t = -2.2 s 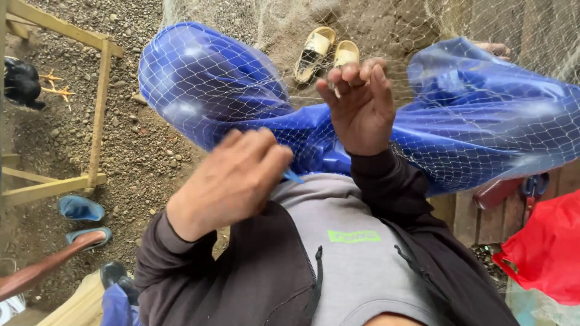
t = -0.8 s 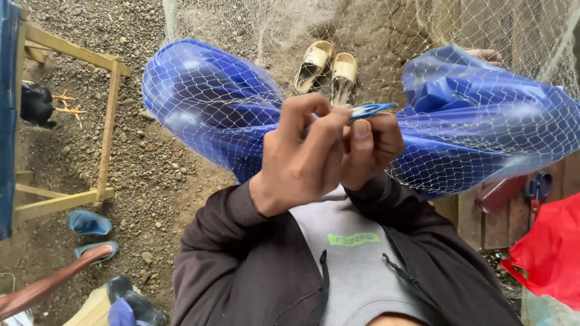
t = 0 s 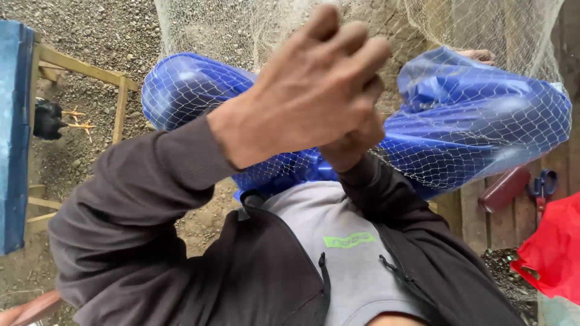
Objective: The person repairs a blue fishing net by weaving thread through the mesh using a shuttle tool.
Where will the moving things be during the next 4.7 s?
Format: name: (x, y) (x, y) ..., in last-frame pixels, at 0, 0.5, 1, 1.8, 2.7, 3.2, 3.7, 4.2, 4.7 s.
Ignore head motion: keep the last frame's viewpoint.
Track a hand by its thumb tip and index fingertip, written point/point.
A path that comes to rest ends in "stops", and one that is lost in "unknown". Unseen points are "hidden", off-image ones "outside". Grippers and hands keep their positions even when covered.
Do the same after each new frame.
blue netting shuttle with thread: (332, 143) (330, 176) (327, 211) (340, 177) (265, 216) (270, 230) (287, 226) (289, 220) (285, 216)
fine mesh fishing net: (394, 118) (377, 127) (354, 104) (357, 108) (344, 113) (344, 116) (343, 119) (341, 122) (338, 117)
left hand: (362, 81)/(364, 81) (480, 22)/outside (309, 185)/(327, 195) (338, 167)/(337, 150) (259, 204)/(271, 168) (266, 223)/(290, 190) (288, 220)/(310, 207) (281, 211)/(304, 201) (280, 214)/(303, 196)
right hand: (335, 102)/(335, 106) (330, 96)/(328, 102) (333, 91)/(331, 101) (329, 97)/(326, 104) (335, 103)/(331, 107) (330, 103)/(326, 106) (325, 117)/(324, 122) (322, 118)/(320, 122) (332, 106)/(324, 109)

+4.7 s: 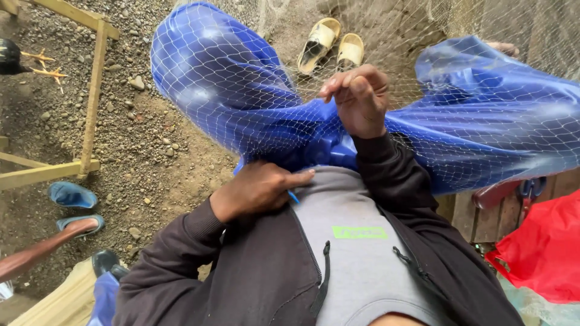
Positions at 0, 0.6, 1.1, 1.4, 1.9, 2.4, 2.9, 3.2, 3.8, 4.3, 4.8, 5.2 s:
blue netting shuttle with thread: (292, 196) (292, 201) (246, 163) (313, 131) (405, 87) (309, 156) (376, 227) (363, 191) (315, 178) (345, 185) (340, 188) (260, 170)
fine mesh fishing net: (362, 95) (381, 81) (388, 81) (397, 88) (409, 95) (393, 83) (390, 80) (391, 82) (385, 80) (376, 84) (375, 84) (385, 83)
left hand: (287, 193)/(312, 176) (289, 190)/(319, 163) (264, 154)/(280, 142) (349, 20)/(361, 10) (391, 81)/(411, 64) (314, 129)/(310, 95) (388, 192)/(404, 186) (405, 202)/(414, 198) (334, 151)/(348, 132) (345, 158)/(371, 132) (336, 160)/(369, 137) (307, 123)/(325, 114)
right hand: (357, 81)/(348, 83) (365, 73)/(394, 44) (340, 81)/(337, 73) (339, 85)/(341, 79) (343, 98)/(342, 81) (361, 75)/(355, 70) (386, 70)/(380, 67) (384, 76)/(380, 72) (372, 66)/(367, 64) (363, 73)/(362, 69) (368, 73)/(357, 67) (385, 65)/(376, 67)

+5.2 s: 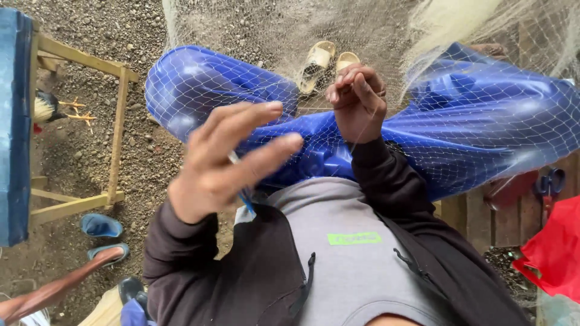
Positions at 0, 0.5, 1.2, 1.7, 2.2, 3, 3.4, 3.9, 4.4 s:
blue netting shuttle with thread: (241, 186) (291, 64) (359, 77) (369, 66) (367, 92) (364, 135) (277, 52) (313, 110) hidden
fine mesh fishing net: (362, 95) (373, 95) (394, 100) (404, 98) (406, 102) (399, 100) (395, 101) (392, 101) (363, 97)
left hand: (282, 140)/(295, 131) (303, 58)/(325, 40) (351, 97)/(366, 75) (362, 97)/(370, 95) (348, 58)/(337, 59) (363, 115)/(372, 118) (322, 52)/(322, 71) (352, 137)/(360, 133) (260, 174)/(273, 143)
right hand: (360, 79)/(352, 82) (354, 79)/(348, 83) (356, 92)/(353, 85) (345, 95)/(348, 82) (345, 95)/(349, 76) (329, 98)/(336, 74) (333, 83)/(334, 79) (329, 93)/(329, 85) (341, 84)/(335, 87)

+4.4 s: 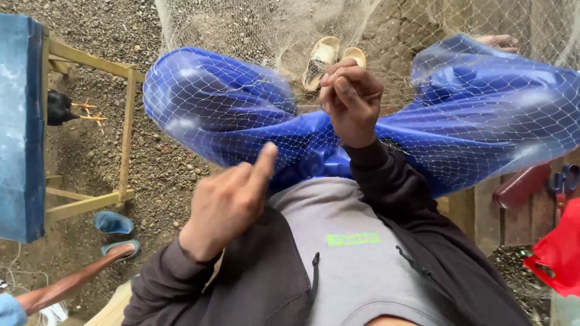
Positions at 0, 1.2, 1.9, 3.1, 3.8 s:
blue netting shuttle with thread: hidden hidden hidden (236, 160) (328, 77)
fine mesh fishing net: (362, 95) (349, 104) (348, 102) (355, 96) (384, 98)
left hand: (258, 172)/(270, 141) (300, 207)/(320, 193) (306, 212)/(326, 199) (236, 134)/(253, 111) (321, 75)/(329, 58)
right hand: (340, 81)/(334, 84) (347, 93)/(338, 98) (344, 100)/(338, 91) (365, 84)/(353, 91) (355, 85)/(346, 81)

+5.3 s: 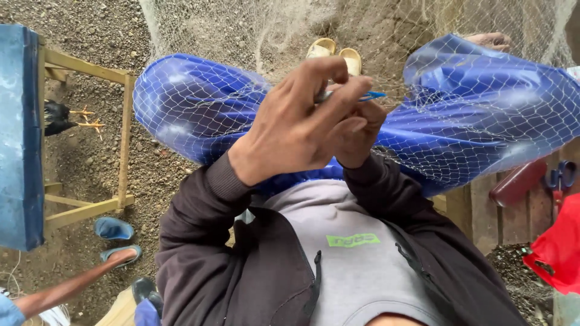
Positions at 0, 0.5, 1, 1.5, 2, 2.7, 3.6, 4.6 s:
blue netting shuttle with thread: (340, 95) (370, 158) (309, 94) (322, 142) (266, 189) (301, 203) (253, 161) (317, 132)
fine mesh fishing net: (385, 109) (375, 99) (382, 106) (377, 104) (356, 103) (346, 113) (351, 108) (375, 115)
left hand: (358, 109)/(363, 82) (398, 190)/(405, 197) (314, 81)/(316, 86) (340, 133)/(348, 134) (267, 181)/(261, 149) (288, 189)/(307, 173) (257, 164)/(249, 132) (295, 137)/(308, 121)
right hand: (330, 117)/(332, 118) (336, 85)/(329, 86) (331, 96)/(329, 88) (329, 97)/(324, 94) (326, 92)/(318, 94) (324, 112)/(318, 114) (352, 101)/(345, 103) (344, 134)/(341, 127)

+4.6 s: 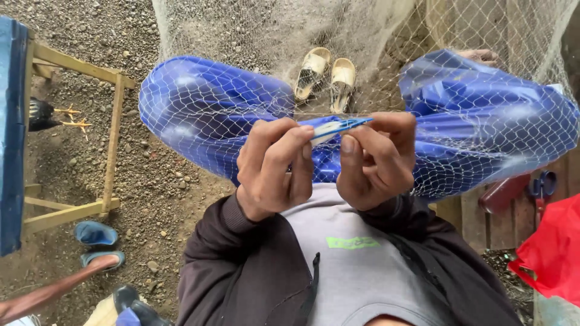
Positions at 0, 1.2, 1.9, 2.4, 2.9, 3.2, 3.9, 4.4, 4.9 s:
blue netting shuttle with thread: (326, 131) (311, 116) (365, 104) (382, 96) (379, 121) (376, 141) (321, 165) (287, 180) (255, 170)
fine mesh fishing net: (381, 118) (371, 113) (400, 122) (402, 123) (392, 130) (401, 108) (375, 98) (363, 98) (358, 102)
left hand: (304, 137)/(317, 121) (291, 127)/(301, 116) (345, 119)/(361, 100) (374, 100)/(368, 90) (522, 60)/(573, 35) (374, 123)/(379, 113) (353, 138)/(362, 129) (295, 209)/(307, 198) (257, 160)/(251, 136)
right hand: (350, 135)/(347, 129) (353, 109)/(340, 110) (365, 118)/(355, 120) (335, 119)/(340, 101) (336, 73)/(325, 70) (357, 85)/(344, 85) (351, 85)/(345, 88) (332, 82)/(327, 80) (335, 81)/(327, 85)

